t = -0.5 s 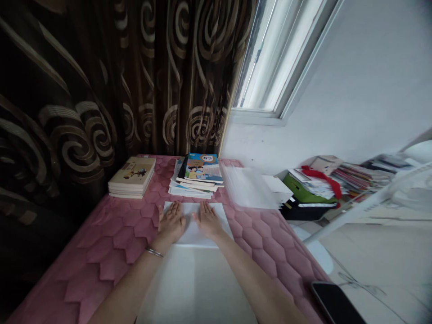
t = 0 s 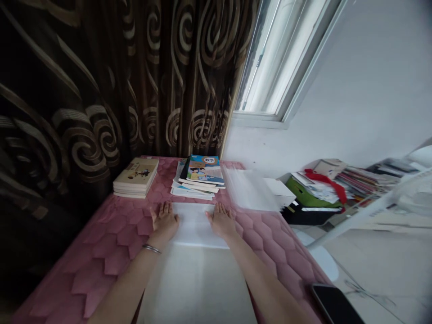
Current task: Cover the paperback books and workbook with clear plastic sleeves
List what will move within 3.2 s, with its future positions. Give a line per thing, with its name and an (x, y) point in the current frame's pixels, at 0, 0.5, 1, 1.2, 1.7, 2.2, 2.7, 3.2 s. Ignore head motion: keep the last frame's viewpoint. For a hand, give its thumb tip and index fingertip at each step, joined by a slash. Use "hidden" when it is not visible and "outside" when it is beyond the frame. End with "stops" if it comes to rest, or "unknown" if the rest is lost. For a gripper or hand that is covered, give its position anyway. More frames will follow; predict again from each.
left hand: (174, 215)/(170, 204) (177, 236)/(175, 223) (177, 237)/(174, 222) (177, 237)/(174, 224) (177, 236)/(174, 225) (176, 237)/(174, 225) (175, 235)/(174, 225) (225, 239)/(220, 225)
right hand: (207, 212)/(217, 205) (190, 211)/(199, 205) (166, 205)/(176, 203) (162, 219)/(173, 218) (163, 215)/(172, 214) (166, 205)/(173, 205) (220, 222)/(224, 227) (222, 222)/(225, 225)

